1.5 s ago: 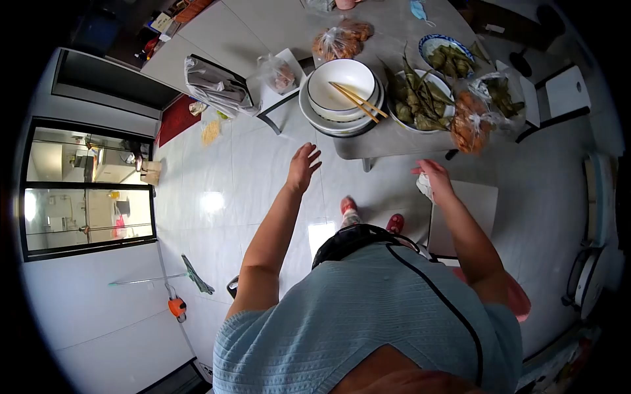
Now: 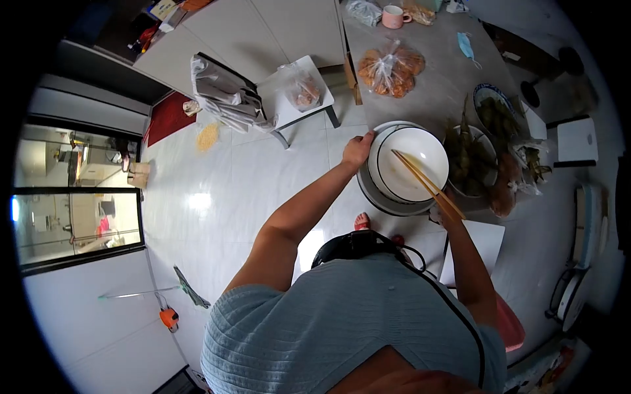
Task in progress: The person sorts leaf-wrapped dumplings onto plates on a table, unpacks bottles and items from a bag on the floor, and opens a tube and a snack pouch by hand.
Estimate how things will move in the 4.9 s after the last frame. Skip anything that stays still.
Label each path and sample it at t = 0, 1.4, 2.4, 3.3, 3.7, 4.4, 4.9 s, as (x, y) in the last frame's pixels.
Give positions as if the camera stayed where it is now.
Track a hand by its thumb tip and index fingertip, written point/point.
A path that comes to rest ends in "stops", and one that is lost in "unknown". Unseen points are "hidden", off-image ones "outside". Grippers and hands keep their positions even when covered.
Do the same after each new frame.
stack of white bowls with chopsticks: (405, 167) (415, 172) (415, 172) (415, 172) (416, 175) (416, 165) (416, 165)
left hand: (370, 131)/(366, 142) (358, 119)/(353, 108) (387, 89)/(398, 76) (396, 90)/(398, 91) (420, 126)/(419, 125) (413, 121)/(408, 126) (403, 100)/(410, 87)
right hand: (434, 192)/(437, 182) (426, 240)/(416, 248) (363, 263)/(364, 263) (423, 227)/(419, 218) (437, 219)/(432, 214) (441, 203)/(440, 200) (431, 217)/(426, 211)

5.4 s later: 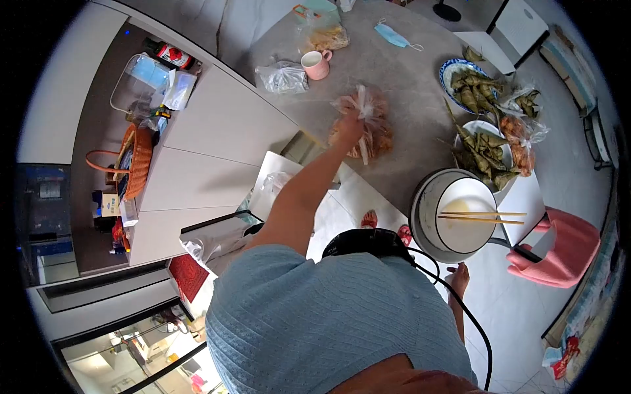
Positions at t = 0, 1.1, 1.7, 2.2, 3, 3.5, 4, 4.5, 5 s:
knotted clear bag of brown pastries: (362, 133) (369, 123) (367, 123) (368, 119) (350, 113) (333, 94) stops
smaller clear bag of orange pastries: (373, 104) (373, 104) (373, 104) (373, 104) (373, 104) (373, 104) (386, 113) (368, 112) (363, 111)
left hand: (363, 122)/(359, 114) (352, 118)/(341, 117) (345, 122)/(339, 124) (357, 129)/(347, 114) (355, 96)/(355, 91) (336, 98)/(341, 90) (369, 126)/(373, 114) (368, 112)/(376, 101) (452, 142)/(451, 142)
right hand: (463, 262)/(455, 262) (449, 267)/(443, 269) (452, 263)/(444, 266) (468, 257)/(461, 252) (463, 262)/(454, 262) (455, 263)/(447, 264) (458, 260)/(450, 261) (470, 255)/(459, 251) (466, 259)/(463, 251)

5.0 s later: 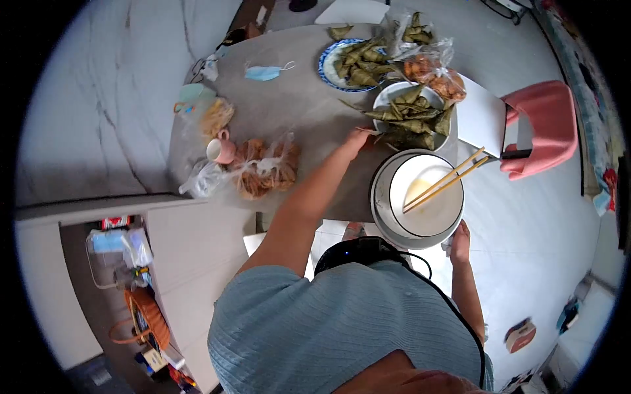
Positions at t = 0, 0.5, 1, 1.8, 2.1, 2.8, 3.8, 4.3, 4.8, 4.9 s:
white plate of leaf-wrapped dumplings: (412, 117) (408, 121) (354, 137) (345, 136) stops
leaf-wrapped dumpling: hidden hidden hidden (347, 146) (340, 146) (335, 139) (293, 199) (275, 195) (284, 58) (298, 42)
left hand: (373, 130)/(372, 129) (377, 125)/(372, 124) (313, 139)/(312, 138) (340, 156)/(339, 139) (329, 153)/(329, 143) (329, 145)/(325, 136) (308, 207)/(300, 199) (286, 200)/(269, 194) (291, 67)/(280, 63) (304, 51)/(292, 46)
right hand: (457, 221)/(450, 216) (463, 236)/(459, 231) (468, 236)/(463, 231) (464, 224)/(458, 220) (462, 230)/(456, 225) (451, 233)/(447, 230) (453, 232)/(451, 235) (460, 240)/(458, 239) (443, 254)/(442, 252) (437, 260)/(435, 259)

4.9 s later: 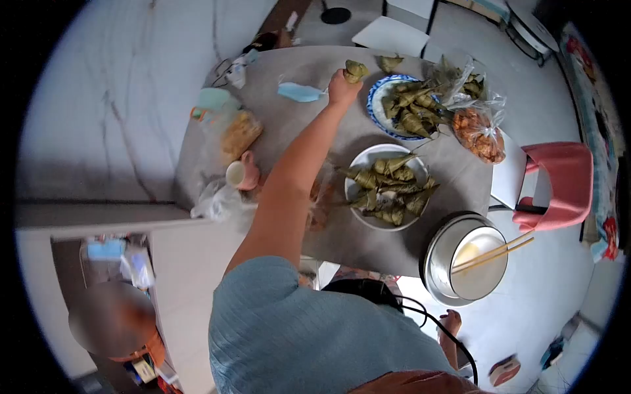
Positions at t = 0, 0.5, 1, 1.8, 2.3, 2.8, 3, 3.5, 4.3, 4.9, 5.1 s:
clear plastic bag with yellow print: (238, 134) (238, 134) (238, 134) (238, 134) (238, 134) (238, 134) (238, 134) (240, 134) (302, 132) (294, 129) (295, 133)
leaf-wrapped dumpling: (355, 71) (390, 55) (354, 53) (366, 257) (372, 258) (363, 238) (363, 240) (375, 240) (356, 190) (291, 128) (297, 135)
leaf-wrapped dumpling: (389, 63) (380, 60) (370, 58) (391, 281) (383, 255) (375, 228) (370, 229) (381, 223) (359, 168) (285, 117) (287, 125)
left hand: (360, 83)/(347, 73) (394, 65)/(383, 50) (364, 62)/(351, 54) (373, 282)/(375, 260) (372, 281)/(361, 254) (240, 172)/(227, 163) (208, 141)/(185, 137) (230, 102)/(227, 99) (262, 144)/(261, 143) (248, 134)/(253, 135) (256, 134)/(260, 135)
right hand: (450, 312)/(448, 311) (420, 333)/(419, 332) (420, 330)/(417, 330) (396, 298)/(394, 280) (376, 278)/(371, 264) (371, 233)/(357, 228) (374, 236)/(353, 228) (387, 237)/(366, 227) (362, 177)/(353, 175) (291, 114)/(285, 124) (292, 124)/(295, 132)

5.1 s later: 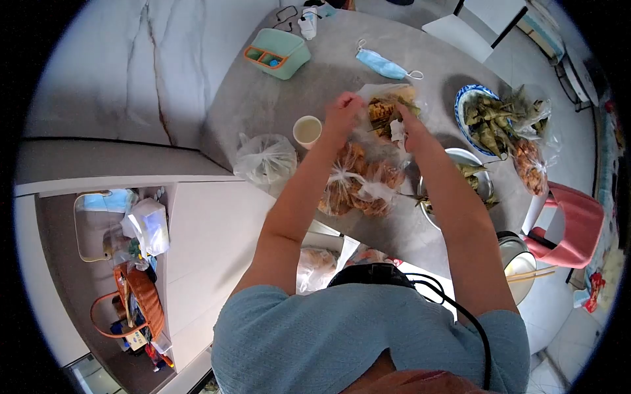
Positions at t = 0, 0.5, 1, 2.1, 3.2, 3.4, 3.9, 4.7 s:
pointed leaf-wrapped dumpling: hidden hidden (465, 171) (465, 171) (491, 182) (489, 179) (484, 183) (484, 183)
left hand: (358, 99)/(360, 101) (362, 100)/(363, 104) (372, 109)/(363, 99) (450, 207)/(441, 220) (480, 187)/(476, 167) (470, 182)/(469, 161) (471, 189)/(474, 183) (484, 183)/(490, 173)
right hand: (395, 102)/(388, 109) (436, 110)/(451, 104) (433, 235)/(432, 220) (451, 317)/(454, 307) (449, 311)/(452, 300) stops

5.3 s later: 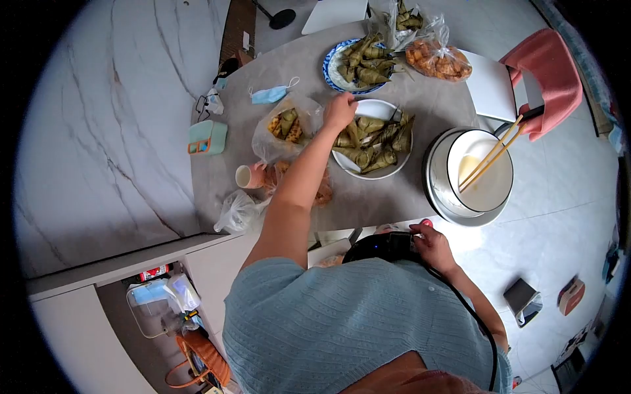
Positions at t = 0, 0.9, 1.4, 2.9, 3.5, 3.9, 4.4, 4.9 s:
blue patterned plate: (358, 66) (352, 72) (345, 78) stops
leaf-wrapped dumpling: hidden hidden hidden (343, 76) (270, 125) (286, 126) (284, 112) (279, 121)
left hand: (357, 104)/(351, 98) (343, 92)/(340, 95) (335, 83)/(319, 77) (334, 73)/(341, 72) (278, 128)/(270, 115) (295, 143)/(287, 134) (298, 125)/(290, 113) (323, 100)/(315, 88)
right hand: (417, 240)/(413, 228) (413, 236)/(410, 225) (411, 233)/(409, 222) (411, 232)/(409, 221) (403, 232)/(399, 221) stops

